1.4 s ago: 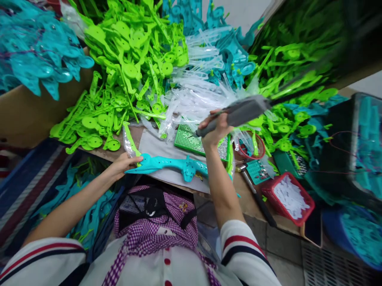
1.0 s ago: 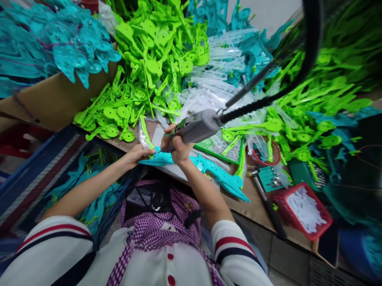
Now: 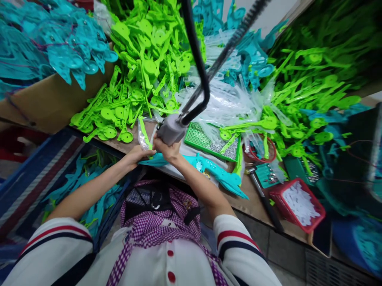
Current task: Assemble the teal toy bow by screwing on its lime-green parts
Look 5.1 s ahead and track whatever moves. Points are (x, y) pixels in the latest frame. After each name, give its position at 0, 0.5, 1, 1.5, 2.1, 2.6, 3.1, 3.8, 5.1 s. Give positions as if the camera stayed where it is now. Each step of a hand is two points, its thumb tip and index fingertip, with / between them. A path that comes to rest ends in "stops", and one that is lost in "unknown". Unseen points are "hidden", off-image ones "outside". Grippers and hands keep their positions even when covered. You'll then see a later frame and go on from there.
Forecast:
grey electric screwdriver: (170, 131) (230, 108) (228, 108) (243, 127) (167, 139) (158, 144) (233, 110) (232, 112) (188, 134)
left hand: (158, 153)/(154, 151) (153, 155)/(144, 142) (148, 166)/(146, 161) (148, 163)/(144, 160) (145, 161)/(140, 160) (145, 160)/(138, 162) (145, 160)/(141, 159) (144, 160)/(138, 160) (145, 160)/(138, 161)
right hand: (154, 136)/(158, 137) (219, 106)/(210, 112) (215, 106)/(206, 111) (225, 129)/(203, 119) (145, 150)/(145, 145) (134, 156)/(144, 156) (219, 106)/(210, 112) (223, 107)/(213, 109) (173, 139)/(174, 139)

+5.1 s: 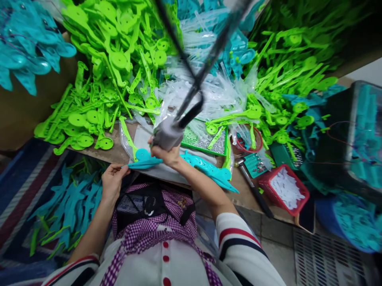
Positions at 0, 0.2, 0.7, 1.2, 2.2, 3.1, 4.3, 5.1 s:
grey electric screwdriver: (167, 135) (211, 100) (215, 104) (242, 109) hidden (221, 110) (337, 152) (304, 167)
left hand: (128, 166)/(121, 167) (127, 166)/(121, 166) (128, 166)/(122, 167) (128, 166)/(121, 167) (128, 166)/(122, 167) (128, 166)/(120, 166) (175, 163)/(174, 157) (173, 163)/(174, 156)
right hand: (150, 143)/(153, 141) (193, 105)/(184, 109) (201, 103)/(193, 110) (221, 111)/(205, 111) unknown

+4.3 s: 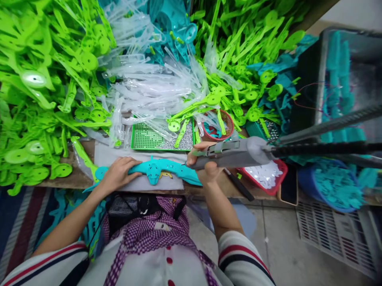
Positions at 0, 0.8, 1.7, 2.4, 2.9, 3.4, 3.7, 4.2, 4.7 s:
grey electric screwdriver: (233, 154) (204, 178) (196, 178) (206, 143) (115, 106) stops
teal toy bow with lime-green limbs: (153, 168) (154, 167) (152, 167) (150, 166) (143, 174) (142, 193) (147, 201) (146, 189) (147, 187)
left hand: (141, 171)/(141, 163) (140, 170)/(141, 163) (141, 171)/(142, 161) (185, 182)/(192, 165) (184, 189)/(189, 172) (179, 211)/(191, 197) (177, 219)/(192, 203) (180, 209)/(191, 191) (181, 205)/(189, 189)
right hand: (211, 166)/(192, 147) (199, 170)/(187, 154) (175, 166)/(180, 165) (188, 159)/(193, 141) (213, 154)/(211, 151) (222, 164)/(210, 145) (217, 252)/(204, 230) (220, 217)/(190, 209) (213, 169)/(202, 166)

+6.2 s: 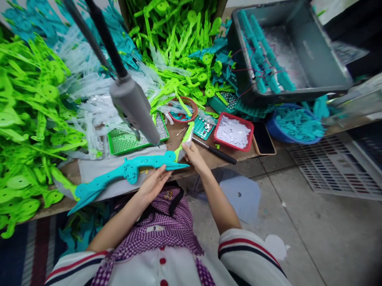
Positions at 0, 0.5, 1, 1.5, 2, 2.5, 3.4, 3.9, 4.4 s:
grey electric screwdriver: (135, 109) (135, 109) (135, 109) (135, 109) (137, 108) (150, 108) (208, 125) (192, 127) (196, 116)
left hand: (166, 164)/(164, 164) (136, 171)/(134, 160) (136, 169)/(136, 161) stops
right hand: (180, 141)/(183, 145) (196, 139)/(197, 137) (202, 142)/(202, 140) (156, 131)/(159, 114) (101, 121)/(106, 108) (124, 113)/(124, 118) (174, 133)/(163, 126) (162, 136)/(164, 135) (156, 129)/(152, 127)

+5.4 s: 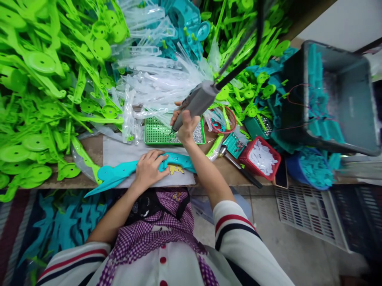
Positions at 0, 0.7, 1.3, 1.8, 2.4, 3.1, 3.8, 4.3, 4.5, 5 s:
grey electric screwdriver: (195, 103) (249, 153) (262, 170) (281, 170) (254, 150) (208, 113) (155, 113) (152, 108) (149, 100) (167, 76)
left hand: (166, 164)/(168, 157) (167, 164)/(167, 157) (166, 163)/(166, 157) (168, 167)/(167, 157) (219, 171)/(216, 173) (221, 160)/(213, 137) (185, 148)/(173, 139) (173, 149)/(164, 136) (162, 152)/(153, 132) (96, 173)/(88, 166)
right hand: (184, 106)/(172, 108) (237, 164)/(207, 144) (242, 177)/(218, 157) (264, 179)/(232, 159) (239, 158)/(224, 157) (265, 149)/(262, 147) (268, 151)/(268, 153) (208, 148)/(207, 148) (195, 143)/(195, 142) (187, 157)/(187, 159)

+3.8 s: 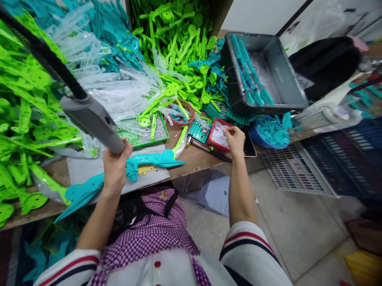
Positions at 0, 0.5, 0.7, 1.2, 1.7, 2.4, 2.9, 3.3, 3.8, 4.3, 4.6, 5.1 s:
grey electric screwdriver: (94, 122) (94, 118) (87, 112) (96, 89) stops
left hand: (132, 144)/(123, 140) (124, 148)/(115, 139) (114, 154)/(104, 139) (63, 194)/(52, 190) (63, 193)/(41, 194) (61, 195)/(38, 198) (60, 193)/(45, 193) (60, 195)/(56, 194) (56, 199)/(47, 197) (29, 205)/(47, 194) (27, 205)/(43, 196) (3, 207)/(26, 198)
right hand: (223, 129)/(225, 131) (158, 140)/(160, 140) (143, 138)/(145, 138) (155, 155)/(155, 156) (154, 157)/(154, 159) (154, 156)/(155, 159) (153, 157)/(157, 161) (152, 155)/(154, 159) (153, 157)/(157, 159) (78, 200)/(84, 204) (79, 200)/(83, 207) (179, 147)/(181, 144)

